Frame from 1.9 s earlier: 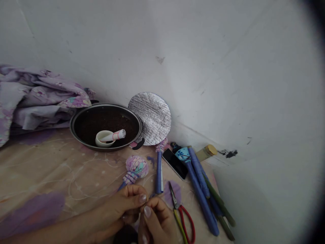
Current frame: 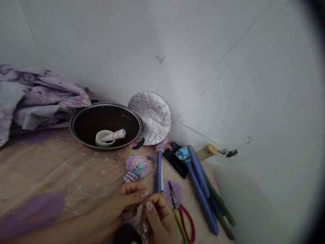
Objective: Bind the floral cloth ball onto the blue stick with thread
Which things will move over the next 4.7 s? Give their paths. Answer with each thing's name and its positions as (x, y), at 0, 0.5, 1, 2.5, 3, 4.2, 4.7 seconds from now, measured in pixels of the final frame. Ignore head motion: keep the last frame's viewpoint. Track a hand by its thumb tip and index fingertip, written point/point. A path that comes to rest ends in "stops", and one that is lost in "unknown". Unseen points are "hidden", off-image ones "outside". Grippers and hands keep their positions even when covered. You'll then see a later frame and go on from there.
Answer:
left hand: (152, 192)/(141, 199) (150, 189)/(139, 200) (149, 191)/(137, 203) (149, 194)/(137, 205) (152, 189)/(143, 200) (149, 183)/(143, 187) (144, 176)/(148, 191)

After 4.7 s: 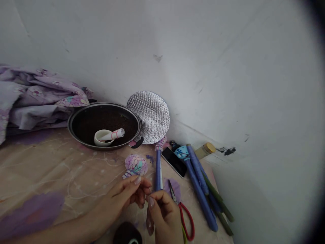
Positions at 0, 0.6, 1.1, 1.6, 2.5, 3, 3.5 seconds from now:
left hand: (143, 175)/(147, 189) (147, 184)/(149, 189) (146, 188)/(147, 192) (144, 189)/(147, 193) (146, 190)/(146, 194) (150, 186)/(142, 195) (148, 191)/(140, 199)

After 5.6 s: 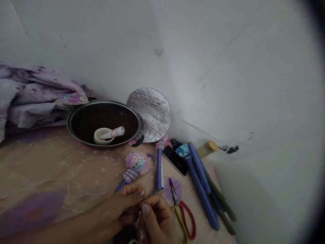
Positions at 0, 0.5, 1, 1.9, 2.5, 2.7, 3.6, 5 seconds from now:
thin dark thread: (144, 199) (143, 200) (144, 201) (143, 201) (143, 201) (144, 200) (146, 198) (148, 192)

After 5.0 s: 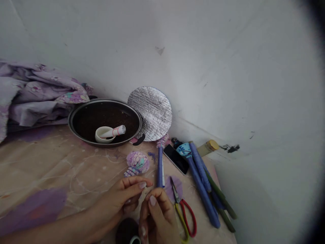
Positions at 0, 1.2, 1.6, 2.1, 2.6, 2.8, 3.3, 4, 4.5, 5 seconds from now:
left hand: (150, 183)/(149, 189) (151, 186)/(148, 192) (152, 185)/(150, 190) (150, 183)/(148, 190) (146, 184)/(147, 190) (146, 183)/(146, 189) (152, 185)/(150, 190) (149, 183)/(147, 193) (150, 185)/(150, 191) (155, 189)/(146, 194)

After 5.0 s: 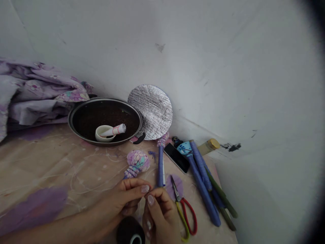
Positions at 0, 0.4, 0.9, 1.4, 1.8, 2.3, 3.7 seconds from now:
left hand: (155, 188)/(147, 193) (153, 188)/(142, 196) (151, 185)/(138, 196) (152, 187)/(138, 197) (150, 188)/(138, 200) (151, 189)/(139, 199) (150, 189)/(144, 193)
right hand: (150, 193)/(145, 205) (149, 194)/(142, 206) (150, 195)/(142, 208) (149, 196)/(142, 209) (150, 197)/(141, 210) (149, 199)/(141, 211) (152, 193)/(148, 204)

